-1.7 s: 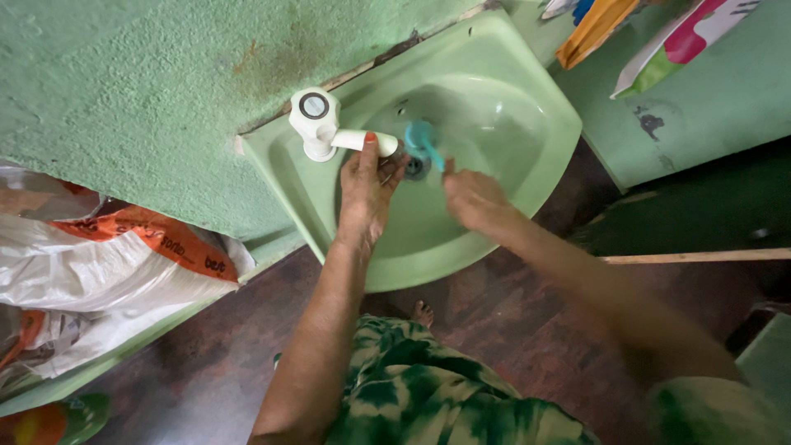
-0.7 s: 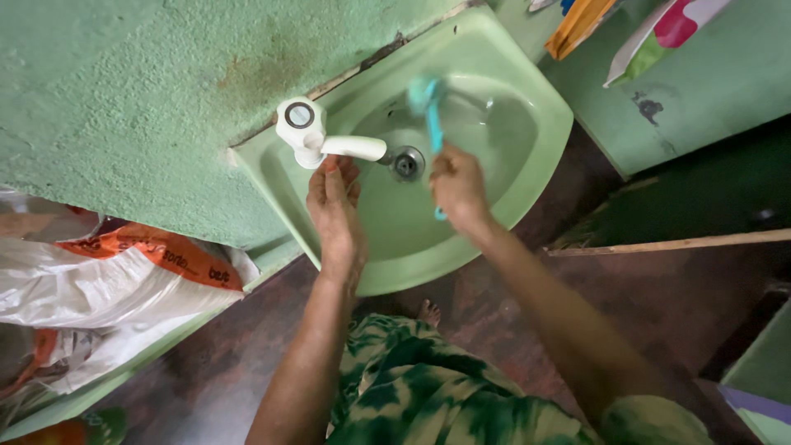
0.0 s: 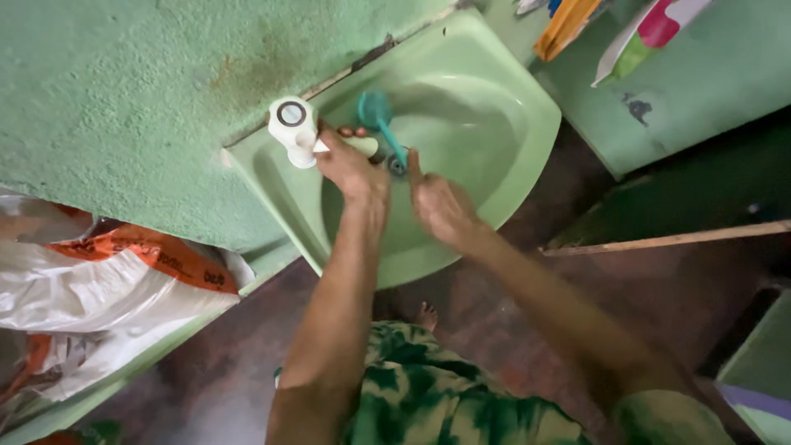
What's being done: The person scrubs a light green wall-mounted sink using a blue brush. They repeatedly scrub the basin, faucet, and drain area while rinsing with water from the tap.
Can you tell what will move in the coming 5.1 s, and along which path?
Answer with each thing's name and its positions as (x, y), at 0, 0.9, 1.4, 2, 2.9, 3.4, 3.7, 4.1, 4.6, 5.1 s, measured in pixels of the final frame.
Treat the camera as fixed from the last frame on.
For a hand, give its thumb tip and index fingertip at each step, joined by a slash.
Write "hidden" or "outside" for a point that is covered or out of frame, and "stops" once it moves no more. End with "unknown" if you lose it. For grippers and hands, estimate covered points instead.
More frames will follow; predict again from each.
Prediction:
blue scrub brush: (395, 145) (391, 133) (416, 117) (430, 104) (430, 103) (414, 113) (463, 86) (464, 83) (479, 80) (481, 83)
left hand: (324, 128)/(338, 139) (326, 128)/(329, 131) (406, 169)/(369, 144) (392, 152)/(386, 147) (378, 151)/(377, 146) (371, 153)/(372, 152) (374, 150)/(372, 149) (374, 149)/(375, 149) (369, 157)/(372, 155) (379, 155)/(374, 152)
right hand: (430, 187)/(427, 141) (430, 175)/(421, 130) (430, 175)/(433, 131) (437, 163)/(441, 113) (443, 158)/(446, 112) (443, 164)/(440, 113) (473, 140)/(477, 93) (477, 136)/(482, 89) (483, 135)/(491, 92) (485, 134)/(490, 90)

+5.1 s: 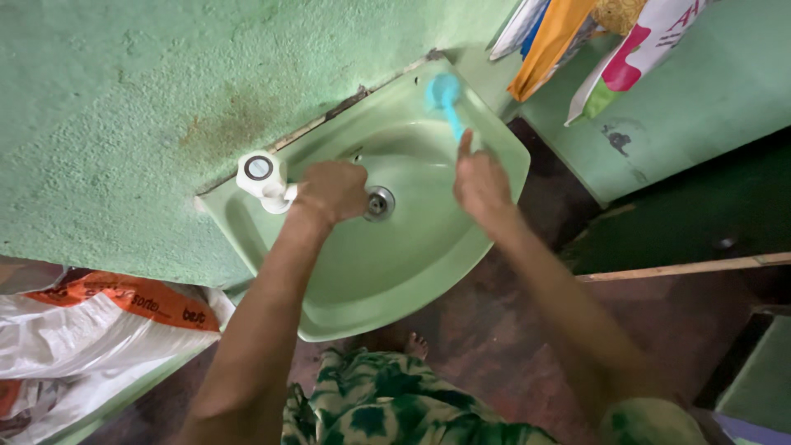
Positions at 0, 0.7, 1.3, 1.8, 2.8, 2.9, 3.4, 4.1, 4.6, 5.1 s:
blue scrub brush: (456, 124) (419, 134) (383, 150) (366, 173) (388, 149) (353, 177) (381, 173) (399, 163) (357, 275) (414, 303)
left hand: (356, 195)/(351, 192) (349, 184)/(341, 192) (349, 190)/(342, 191) (350, 183)/(337, 180) (349, 205)/(331, 183) (346, 206)/(332, 181) (345, 203)/(333, 182) (335, 200)/(340, 184) (335, 201)/(344, 184) (342, 209)/(346, 177)
right hand: (462, 172)/(465, 129) (437, 186)/(443, 142) (416, 200)/(410, 152) (413, 207)/(398, 164) (408, 195)/(404, 158) (396, 210)/(377, 171) (421, 199)/(403, 161) (423, 203)/(419, 163) (384, 296)/(386, 295) (457, 338)/(441, 305)

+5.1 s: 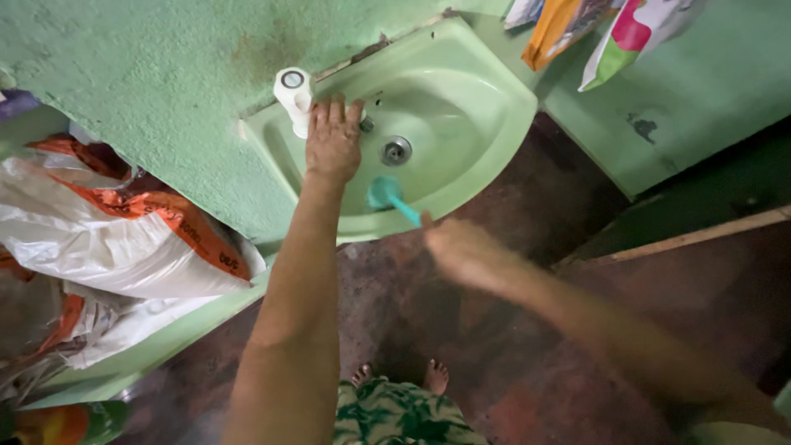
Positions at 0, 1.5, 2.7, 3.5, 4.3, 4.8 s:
blue scrub brush: (410, 213) (466, 213) (523, 152) (493, 54) (482, 45) (476, 44)
right hand: (449, 246)/(437, 220) (495, 241)/(502, 240) (539, 191)/(545, 164) (523, 80)/(513, 53) (526, 72)/(505, 41) (516, 73)/(497, 40)

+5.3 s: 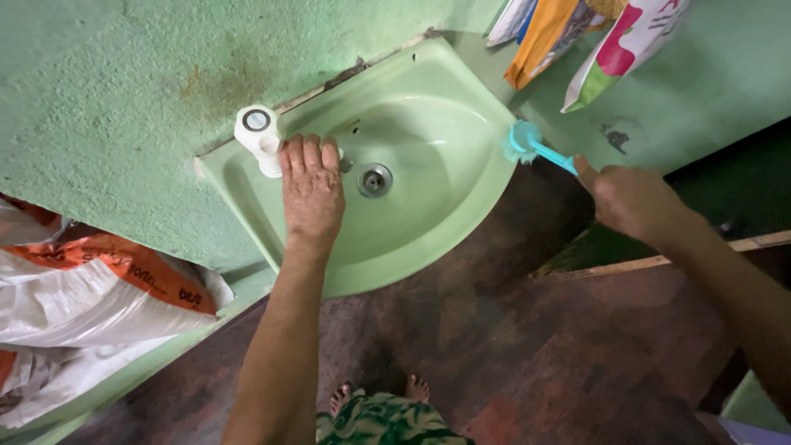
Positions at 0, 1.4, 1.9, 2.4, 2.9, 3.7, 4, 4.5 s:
blue scrub brush: (554, 156) (534, 195) (415, 278) (321, 237) (299, 212) (263, 191) (305, 232) (272, 191)
left hand: (331, 166)/(326, 139) (329, 172)/(338, 140) (325, 169)/(335, 135) (341, 167)/(334, 157) (344, 167)/(327, 139) stops
right hand: (600, 201)/(579, 153) (588, 239)/(562, 189) (482, 314)/(442, 271) (368, 271)/(337, 226) (360, 262)/(352, 243) (299, 233)/(278, 199) (367, 275)/(356, 258) (309, 237)/(294, 196)

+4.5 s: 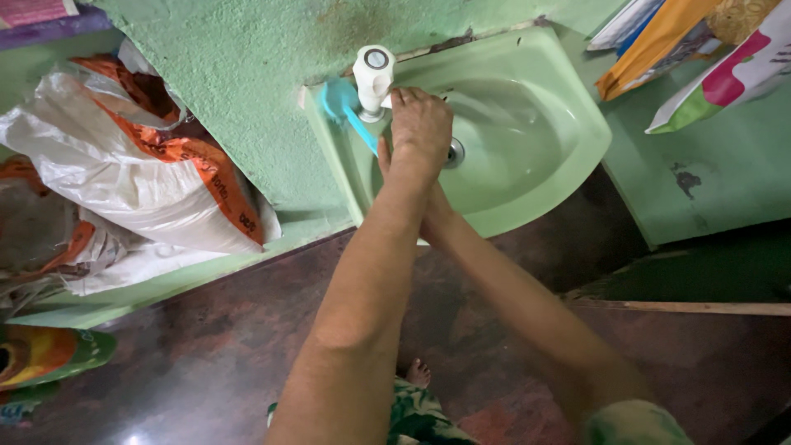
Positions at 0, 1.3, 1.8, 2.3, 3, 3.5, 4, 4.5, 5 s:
blue scrub brush: (363, 131) (401, 208) (410, 198) (418, 159) (410, 148) (408, 145) stops
left hand: (433, 124)/(422, 102) (359, 125)/(348, 111) (376, 118)/(354, 105) (376, 94)/(353, 77) (371, 110)/(356, 89) (373, 102)/(355, 86) (355, 114)/(352, 103) (347, 103)/(351, 102) (363, 132)/(345, 103)
right hand: (382, 184)/(382, 141) (448, 263)/(432, 208) (437, 240)/(432, 204) (426, 194)/(429, 166) (419, 198)/(426, 156) (415, 193)/(426, 156) (413, 199)/(426, 160) stops

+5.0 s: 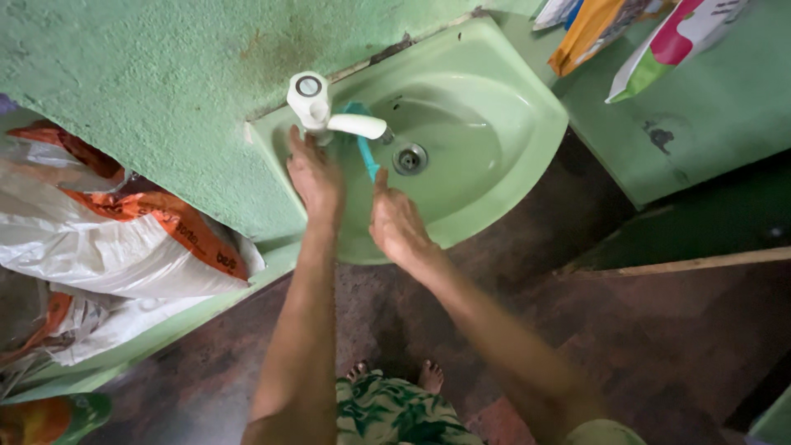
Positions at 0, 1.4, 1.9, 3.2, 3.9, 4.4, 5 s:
left hand: (321, 152)/(297, 127) (295, 85)/(267, 53) (332, 92)/(284, 66) (333, 67)/(328, 88) (326, 67)/(323, 78) (316, 66)/(319, 67) (316, 69)/(320, 68)
right hand: (383, 211)/(390, 170) (379, 200)/(386, 163) (385, 210)/(390, 174) (382, 211)/(389, 174) (384, 207)/(395, 161) (384, 195)/(385, 143) (394, 195)/(395, 153)

